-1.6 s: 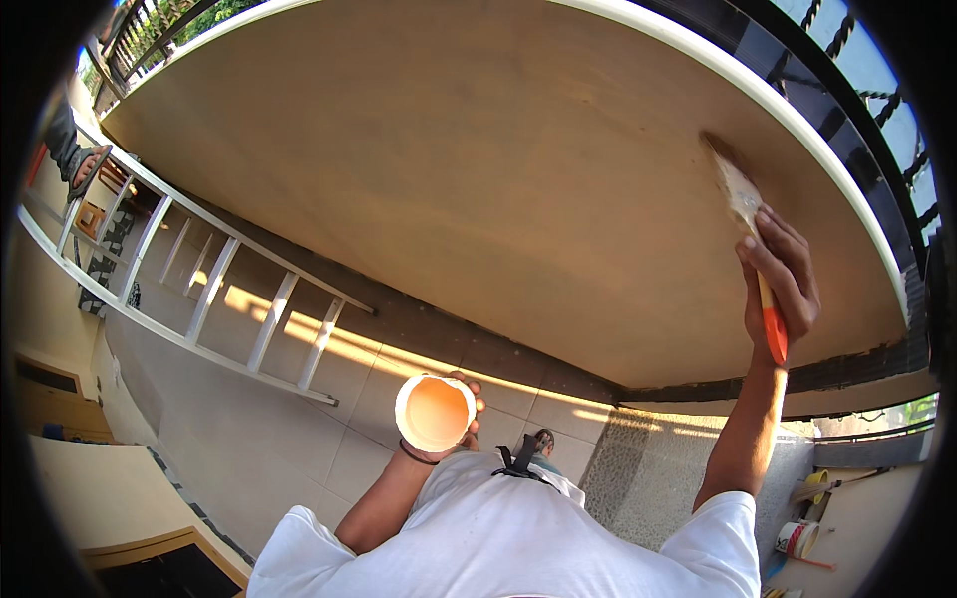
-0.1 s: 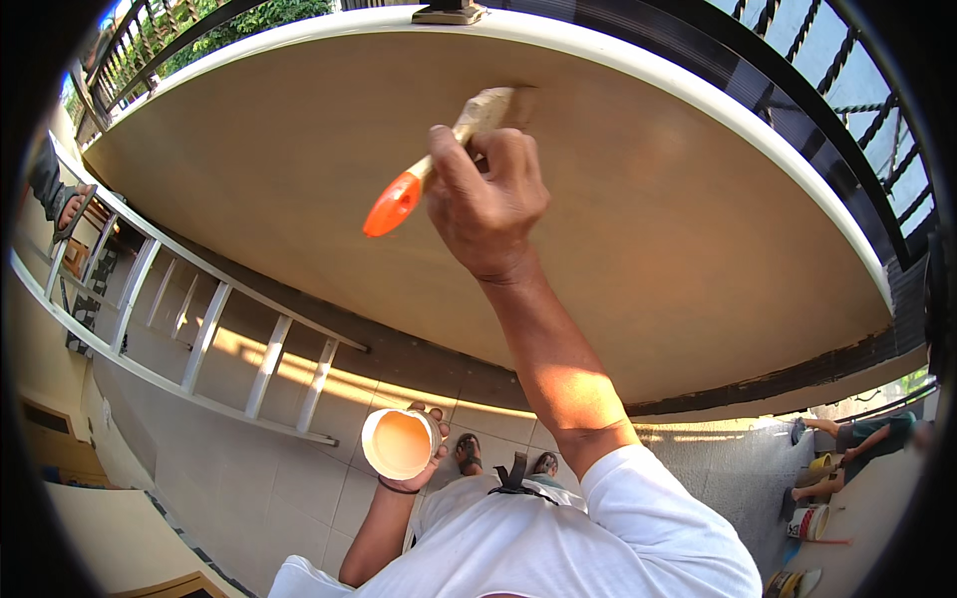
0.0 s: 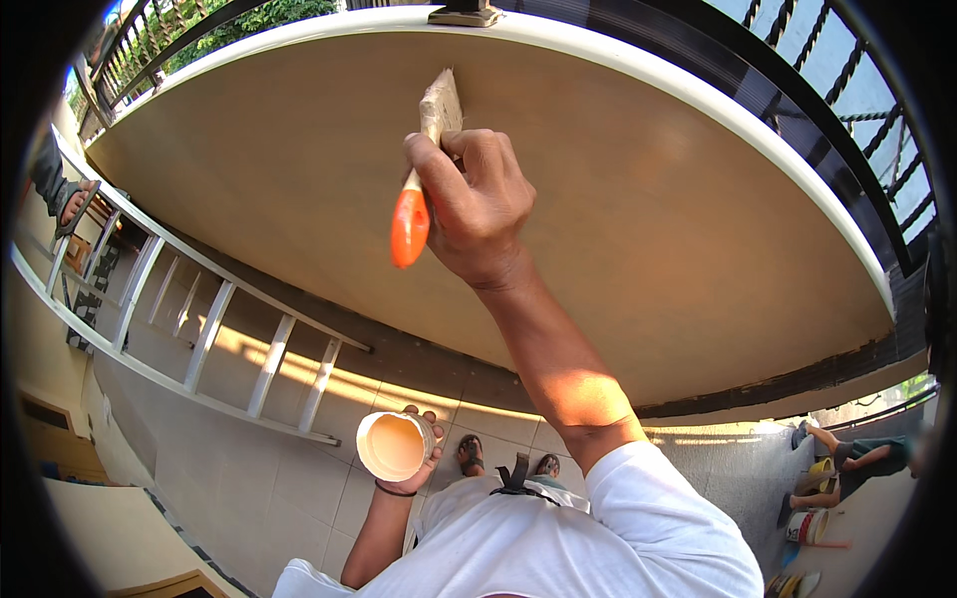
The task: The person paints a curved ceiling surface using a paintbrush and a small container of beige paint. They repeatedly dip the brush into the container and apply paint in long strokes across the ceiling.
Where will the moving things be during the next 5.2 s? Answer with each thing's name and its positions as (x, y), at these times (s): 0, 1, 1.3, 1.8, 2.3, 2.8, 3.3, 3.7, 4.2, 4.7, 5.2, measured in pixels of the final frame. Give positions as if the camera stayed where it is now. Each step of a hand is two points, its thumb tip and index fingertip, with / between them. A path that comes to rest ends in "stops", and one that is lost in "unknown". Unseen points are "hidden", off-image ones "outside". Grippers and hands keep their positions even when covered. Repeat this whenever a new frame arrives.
paintbrush with orange-tipped handle: (428, 149) (782, 281) (657, 253) (837, 376) (753, 368) (848, 356) (737, 381) (797, 370) (778, 370) (772, 366) (783, 366)
small white cup of beige paint: (395, 446) (440, 442) (449, 440) (527, 455) (597, 475) (596, 479) (571, 482) (560, 479) (576, 481) (609, 480) (645, 486)
left hand: (379, 426)/(411, 408) (427, 417)/(462, 410) (439, 417)/(478, 410) (521, 431)/(557, 426) (589, 448)/(624, 442) (591, 452)/(623, 445) (563, 456)/(597, 451) (557, 454)/(589, 450) (571, 454)/(605, 452) (607, 458)/(634, 450) (641, 465)/(666, 457)
right hand: (431, 166)/(417, 145) (772, 265)/(784, 265) (653, 249)/(670, 244) (824, 367)/(836, 367) (743, 380)/(749, 372) (838, 356)/(844, 351) (731, 393)/(740, 381) (785, 364)/(792, 362) (769, 377)/(776, 373) (760, 377)/(774, 368) (772, 384)/(783, 372)

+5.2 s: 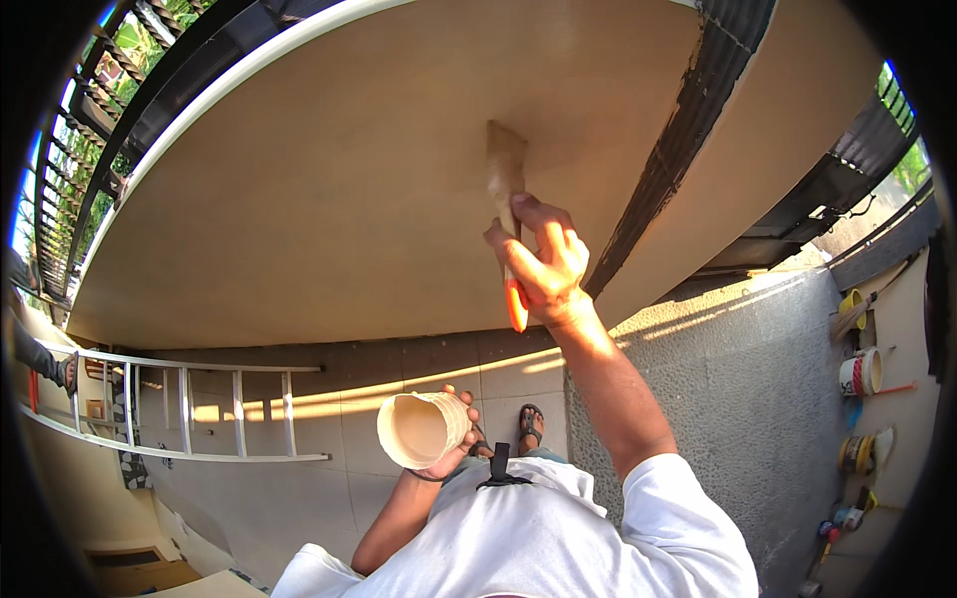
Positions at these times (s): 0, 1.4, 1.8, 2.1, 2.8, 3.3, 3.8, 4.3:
paintbrush with orange-tipped handle: (508, 221) (598, 286) (649, 217) (592, 186) (499, 211) (488, 230) (437, 359) (370, 447)
small white cup of beige paint: (420, 428) (400, 422) (392, 425) (388, 429) (395, 422) (367, 452) (396, 442) (423, 423)
left hand: (405, 405)/(446, 389) (385, 401)/(423, 387) (380, 404)/(418, 391) (377, 406)/(415, 393) (382, 399)/(421, 387) (352, 424)/(385, 409) (365, 427)/(389, 409) (385, 408)/(405, 400)
right hand: (508, 254)/(504, 230) (634, 284)/(620, 279) (635, 219)/(647, 204) (579, 193)/(584, 176) (509, 220)/(500, 205) (474, 236)/(485, 219) (467, 350)/(463, 330) (375, 457)/(370, 439)

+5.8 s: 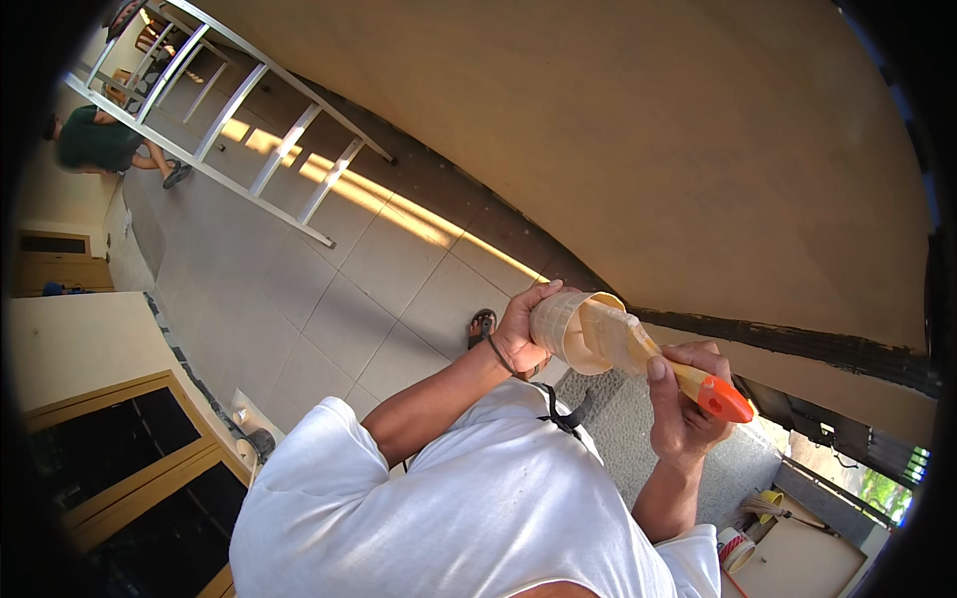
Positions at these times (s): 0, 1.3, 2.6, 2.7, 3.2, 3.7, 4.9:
paintbrush with orange-tipped handle: (658, 363) (674, 367) (707, 365) (708, 358) (700, 343) (699, 270) (605, 17)
small white cup of beige paint: (576, 330) (580, 331) (587, 322) (588, 319) (589, 305) (600, 241) (438, 203)
left hand: (553, 280)/(580, 294) (564, 283)/(592, 301) (574, 275)/(600, 292) (575, 273)/(599, 290) (567, 257)/(603, 273) (586, 205)/(622, 220) (423, 166)/(457, 176)
right hand: (651, 359)/(668, 351) (669, 368)/(685, 368) (714, 365)/(725, 359) (721, 355)/(728, 351) (737, 347)/(727, 349) (742, 286)/(728, 279) (601, 26)/(605, 4)

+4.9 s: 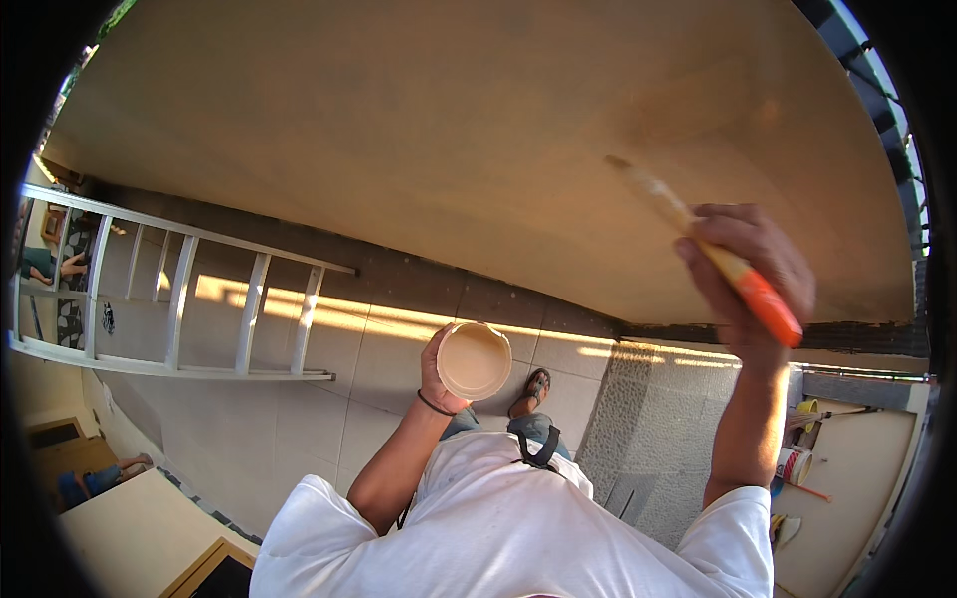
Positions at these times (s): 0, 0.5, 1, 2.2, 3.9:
paintbrush with orange-tipped handle: (703, 239) (811, 195) (583, 225) (779, 305) (565, 155)
small white cup of beige paint: (474, 360) (465, 368) (445, 380) (405, 387) (376, 384)
left hand: (443, 327)/(479, 323) (440, 328)/(473, 327) (416, 334)/(453, 332) (389, 346)/(429, 350) (357, 356)/(404, 348)
right hand: (691, 241)/(709, 229) (775, 203)/(795, 191) (591, 234)/(586, 227) (784, 299)/(789, 308) (550, 164)/(572, 164)

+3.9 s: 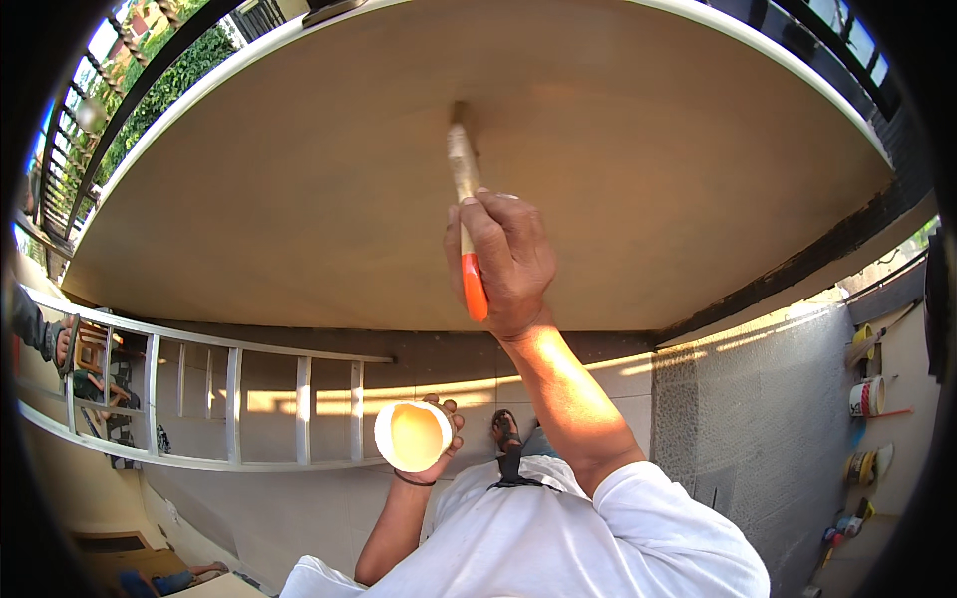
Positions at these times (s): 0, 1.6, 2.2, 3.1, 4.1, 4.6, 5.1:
paintbrush with orange-tipped handle: (468, 202) (815, 230) (796, 229) (322, 226) (297, 152) (381, 78) (601, 101)
small white cup of beige paint: (414, 435) (494, 421) (509, 421) (369, 436) (344, 430) (342, 432) (352, 428)
left hand: (392, 415)/(430, 399) (489, 400)/(525, 386) (504, 396)/(540, 384) (356, 415)/(385, 401) (329, 411)/(358, 399) (326, 416)/(355, 403) (338, 407)/(365, 396)
right hand: (465, 212)/(470, 206) (799, 223)/(809, 224) (778, 224)/(791, 220) (331, 242)/(315, 224) (305, 170)/(281, 154) (378, 77)/(386, 70) (579, 83)/(586, 76)

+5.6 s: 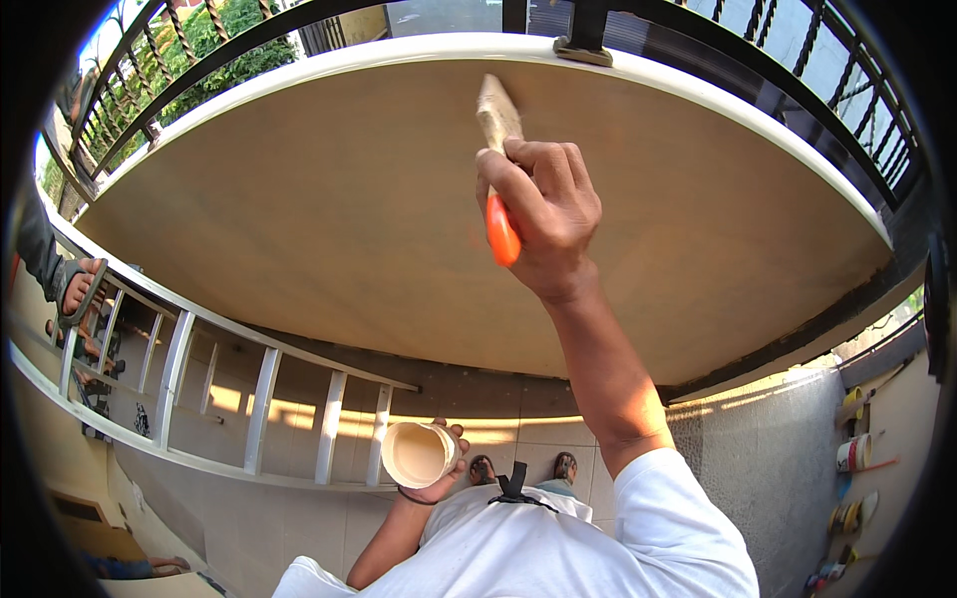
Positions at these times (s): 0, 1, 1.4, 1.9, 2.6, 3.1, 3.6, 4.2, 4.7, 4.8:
paintbrush with orange-tipped handle: (498, 161) (642, 126) (642, 126) (642, 151) (734, 196) (715, 147) (725, 167) (719, 203) (767, 218) (759, 201)
small white cup of beige paint: (419, 453) (462, 453) (462, 453) (464, 449) (466, 449) (468, 440) (466, 431) (462, 435) stops
left hand: (402, 434)/(440, 421) (447, 431)/(481, 421) (446, 433)/(479, 421) (445, 431)/(481, 418) (449, 431)/(483, 419) (455, 425)/(485, 414) (452, 415)/(485, 403) unknown
right hand: (497, 183)/(491, 162) (623, 159)/(615, 149) (629, 160)/(620, 152) (630, 189)/(626, 170) (721, 210)/(737, 209) (699, 144)/(716, 161) (714, 163)/(729, 182) (711, 194)/(726, 213) (751, 215)/(763, 210) (745, 196)/(754, 189)

